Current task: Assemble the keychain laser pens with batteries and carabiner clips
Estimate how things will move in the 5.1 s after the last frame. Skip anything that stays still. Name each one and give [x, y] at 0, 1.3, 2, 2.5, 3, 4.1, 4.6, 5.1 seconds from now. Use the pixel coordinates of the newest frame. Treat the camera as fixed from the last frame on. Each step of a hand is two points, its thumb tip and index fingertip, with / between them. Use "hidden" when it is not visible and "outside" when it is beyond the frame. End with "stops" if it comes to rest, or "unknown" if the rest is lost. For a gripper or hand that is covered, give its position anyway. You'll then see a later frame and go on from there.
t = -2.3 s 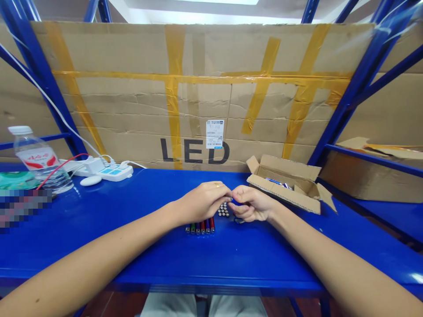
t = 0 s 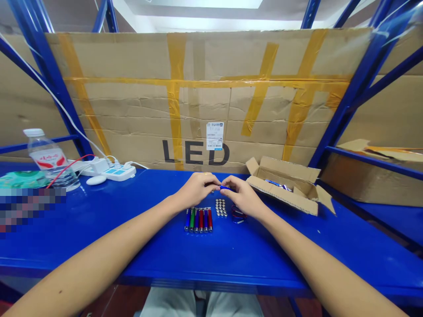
blue laser pen: [223, 187] [227, 195] [224, 190] [226, 195] [231, 200] [237, 185] hidden hidden
left hand: [218, 187]/[222, 187] [224, 196]/[223, 201] [220, 189]/[220, 193] [223, 196]/[223, 200] [225, 199]/[225, 202] [206, 194]/[208, 190] [214, 189]/[217, 192] unknown
right hand: [221, 189]/[222, 189] [225, 193]/[231, 202] [224, 192]/[224, 194] [222, 195]/[228, 202] [229, 198]/[230, 206] [234, 176]/[232, 182] [274, 176]/[277, 179] [292, 173]/[288, 177]

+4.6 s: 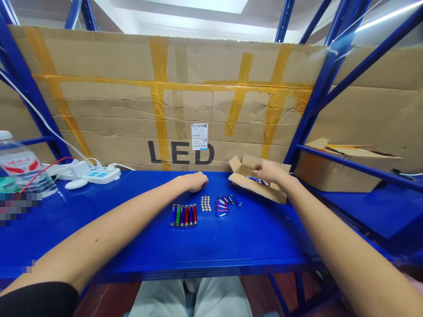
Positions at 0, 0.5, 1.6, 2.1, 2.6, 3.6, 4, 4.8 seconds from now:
small open cardboard box: [260, 180] [263, 185] [263, 182] [261, 182] [280, 183] [294, 187] stops
red laser pen: [195, 214] [195, 214] [195, 214] [195, 214] [195, 214] [195, 218] [213, 226] [219, 175]
right hand: [253, 172]/[255, 175] [267, 169]/[264, 173] [240, 227]/[242, 231] [251, 182]/[253, 181] [269, 188]/[270, 186] [196, 221]/[195, 223] [216, 231]/[213, 226] [220, 181]/[220, 179]

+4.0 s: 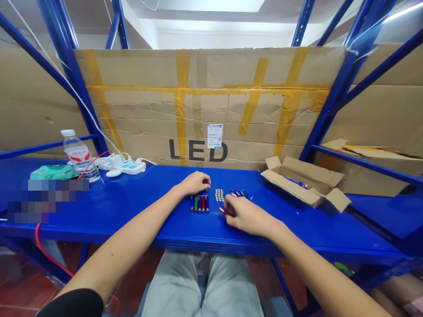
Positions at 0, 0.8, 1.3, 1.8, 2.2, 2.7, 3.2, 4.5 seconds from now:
red laser pen: [226, 211] [232, 170] [231, 172] [231, 173] [230, 174] [226, 178] stops
left hand: [209, 186]/[210, 187] [210, 187]/[222, 191] [216, 186]/[221, 189] [213, 182]/[217, 184] [211, 183]/[215, 184] [216, 173]/[215, 173] [221, 174]/[224, 175] [222, 176]/[226, 177]
right hand: [229, 215]/[226, 211] [233, 175]/[233, 173] [232, 176]/[232, 175] [231, 177]/[233, 175] [229, 181]/[230, 177] [227, 182]/[223, 181] stops

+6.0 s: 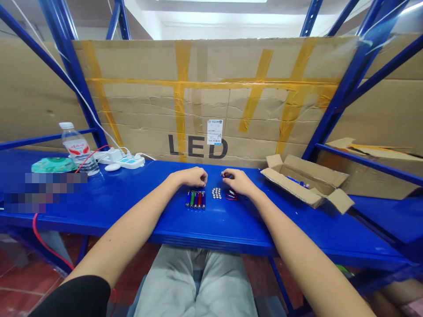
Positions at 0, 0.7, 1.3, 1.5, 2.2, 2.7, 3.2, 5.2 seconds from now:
left hand: [203, 185]/[204, 186] [217, 173]/[219, 174] [220, 173]/[220, 175] [220, 174]/[221, 176] [221, 174]/[222, 176] [222, 175]/[223, 177] [223, 173]/[224, 171] [223, 171]/[220, 176]
right hand: [224, 180]/[220, 177] [225, 178]/[215, 175] [224, 173]/[224, 176] [223, 174]/[223, 177] [224, 174]/[224, 177] [224, 174]/[225, 179] [223, 170]/[223, 174] unknown

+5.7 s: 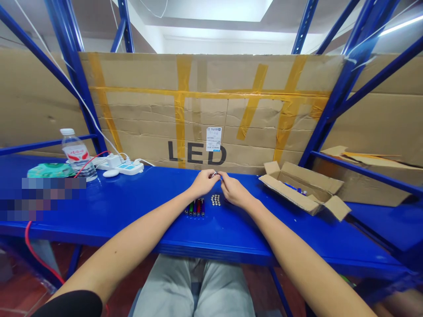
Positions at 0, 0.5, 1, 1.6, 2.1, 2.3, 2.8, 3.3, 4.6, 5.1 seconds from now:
left hand: [220, 176]/[214, 181] [219, 176]/[222, 172] [219, 172]/[218, 170] [219, 174]/[221, 172] [196, 156]/[213, 162] [195, 155]/[213, 162] [196, 156]/[214, 164] [196, 156]/[214, 164] [199, 157]/[215, 165] [200, 158]/[215, 166]
right hand: [221, 182]/[216, 175] [226, 176]/[222, 171] [225, 177]/[221, 172] [222, 178]/[222, 183] [229, 177]/[228, 183] [229, 178]/[228, 183] [228, 178]/[228, 184] [229, 178]/[229, 184] [228, 178]/[234, 184] [230, 177]/[237, 183]

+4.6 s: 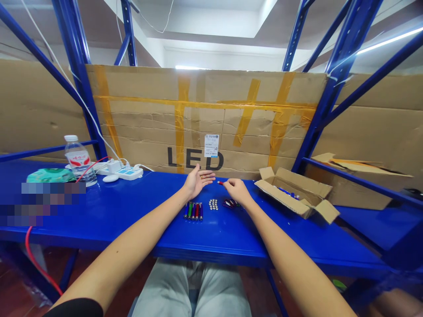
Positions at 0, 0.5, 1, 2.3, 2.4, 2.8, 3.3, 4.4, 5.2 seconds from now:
red laser pen: [221, 183] [223, 183] [224, 182] [217, 185] [215, 186] [211, 192] stops
blue laser pen: [201, 210] [201, 210] [201, 210] [201, 210] [201, 210] [201, 210] [201, 210] [209, 216] [229, 183]
left hand: [198, 163]/[213, 171] [199, 164]/[213, 172] [199, 164]/[212, 172] [216, 187]/[218, 186] [212, 186]/[215, 186] [208, 191]/[209, 192] [208, 192]/[209, 191] [202, 192]/[203, 194] [206, 199]/[217, 201]
right hand: [225, 183]/[230, 189] [227, 182]/[233, 188] [228, 181]/[234, 187] [219, 187]/[217, 190] [220, 188]/[216, 187] [223, 193]/[217, 192] [222, 191]/[218, 189] [211, 229]/[211, 224] [228, 189]/[229, 188]

